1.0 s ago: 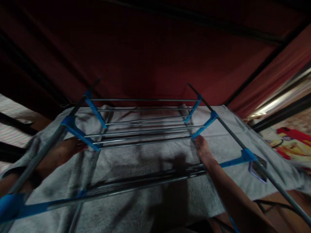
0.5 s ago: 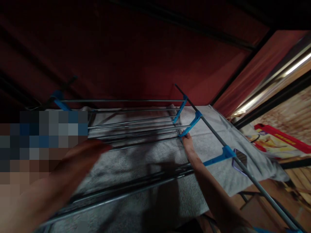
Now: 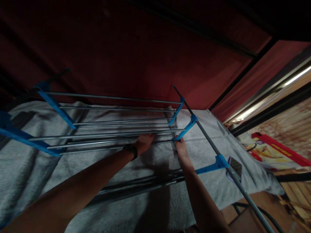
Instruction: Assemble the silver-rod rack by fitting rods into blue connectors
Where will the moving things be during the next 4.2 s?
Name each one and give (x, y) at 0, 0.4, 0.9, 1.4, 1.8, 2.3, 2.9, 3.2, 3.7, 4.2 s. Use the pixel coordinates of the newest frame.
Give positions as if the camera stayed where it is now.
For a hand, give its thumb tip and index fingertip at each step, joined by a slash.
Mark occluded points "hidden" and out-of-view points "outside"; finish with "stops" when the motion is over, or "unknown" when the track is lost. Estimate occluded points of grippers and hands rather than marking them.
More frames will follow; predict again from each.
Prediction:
left hand: (149, 141)/(154, 138) (154, 139)/(159, 138) (162, 139)/(164, 137) (178, 137)/(179, 133) (179, 137)/(180, 135) (179, 137)/(179, 135) (179, 137)/(177, 138) (178, 138)/(177, 140) (177, 138)/(178, 138) (169, 141)/(173, 140)

